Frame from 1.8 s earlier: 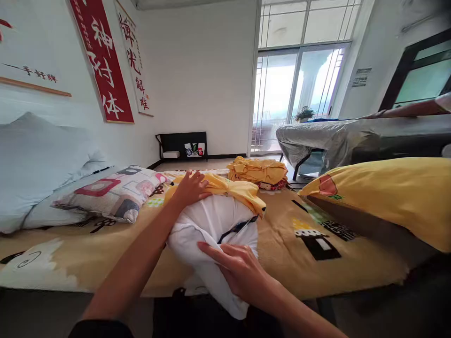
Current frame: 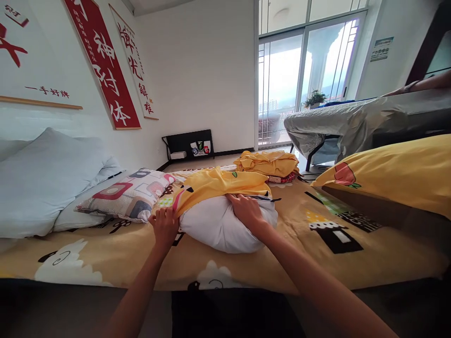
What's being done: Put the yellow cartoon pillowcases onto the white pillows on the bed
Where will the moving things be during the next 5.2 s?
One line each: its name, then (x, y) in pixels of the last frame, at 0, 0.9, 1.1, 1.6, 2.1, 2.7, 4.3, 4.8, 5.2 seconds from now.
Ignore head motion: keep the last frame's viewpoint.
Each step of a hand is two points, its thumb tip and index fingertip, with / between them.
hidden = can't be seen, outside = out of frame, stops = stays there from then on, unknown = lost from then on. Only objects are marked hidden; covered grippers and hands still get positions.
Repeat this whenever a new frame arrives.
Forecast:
yellow cartoon pillowcase: (218, 185) (218, 188) (221, 187) (207, 189) (212, 191) (213, 189) (205, 150) (219, 137) (234, 149)
white pillow: (222, 223) (230, 231) (231, 225) (229, 213) (217, 232) (227, 234) (201, 198) (212, 198) (206, 197)
left hand: (175, 215)/(176, 212) (194, 215)/(196, 218) (185, 212)/(189, 212) (196, 222)/(204, 223) (187, 219)/(193, 214) (209, 207)/(213, 202) (218, 159)/(228, 158) (204, 146)/(220, 137) (156, 148)/(165, 126)
right hand: (234, 201)/(228, 197) (221, 248)/(212, 217) (224, 227)/(207, 209) (194, 217)/(191, 213) (221, 237)/(218, 232) (244, 263)/(238, 244) (210, 206)/(211, 186) (206, 184)/(200, 174) unknown

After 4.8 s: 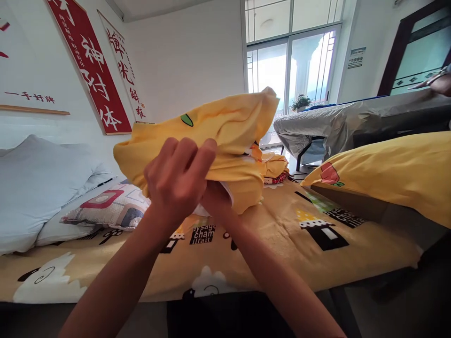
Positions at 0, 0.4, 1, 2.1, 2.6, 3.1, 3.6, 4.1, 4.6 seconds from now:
yellow cartoon pillowcase: (208, 143) (222, 154) (214, 170) (194, 189) (210, 194) (221, 221) stops
white pillow: (204, 202) (199, 202) (193, 201) (186, 171) (197, 167) (214, 201) stops
left hand: (190, 154)/(206, 144) (144, 155)/(153, 134) (156, 188)/(156, 180) (142, 177)/(141, 177) (155, 176)/(155, 179) unknown

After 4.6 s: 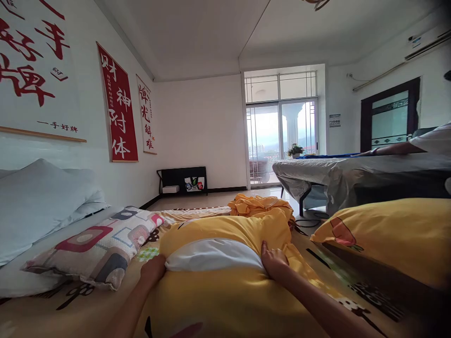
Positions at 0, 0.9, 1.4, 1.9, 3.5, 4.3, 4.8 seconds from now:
yellow cartoon pillowcase: (221, 280) (220, 277) (220, 281) (220, 282) (216, 237) (219, 239) (220, 227)
white pillow: (215, 255) (213, 256) (214, 258) (213, 257) (206, 196) hidden hidden
left hand: (159, 263)/(162, 267) (158, 265)/(161, 267) (157, 266)/(160, 268) (158, 266)/(161, 268) (146, 196)/(144, 200) (143, 278)/(138, 285) (165, 212)/(164, 222)

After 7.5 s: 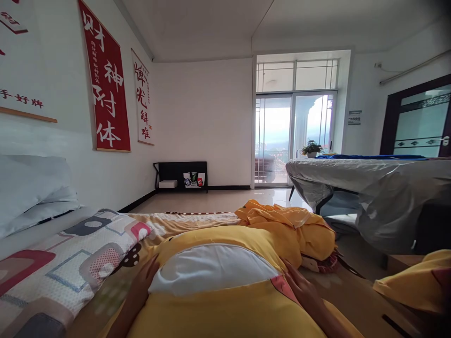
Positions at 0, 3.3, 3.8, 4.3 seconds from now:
yellow cartoon pillowcase: (222, 299) outside outside outside
white pillow: (213, 269) (209, 297) (209, 297) (204, 289)

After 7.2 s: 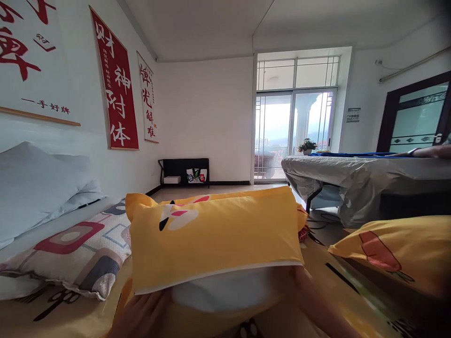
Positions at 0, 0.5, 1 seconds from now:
yellow cartoon pillowcase: (215, 244) (211, 240) (229, 292)
white pillow: (221, 290) (217, 268) (198, 245)
left hand: (153, 305)/(172, 289) (158, 281)/(153, 294) (169, 239)/(145, 247)
right hand: (283, 270)/(275, 260) (280, 270)/(284, 278) (269, 231)/(279, 239)

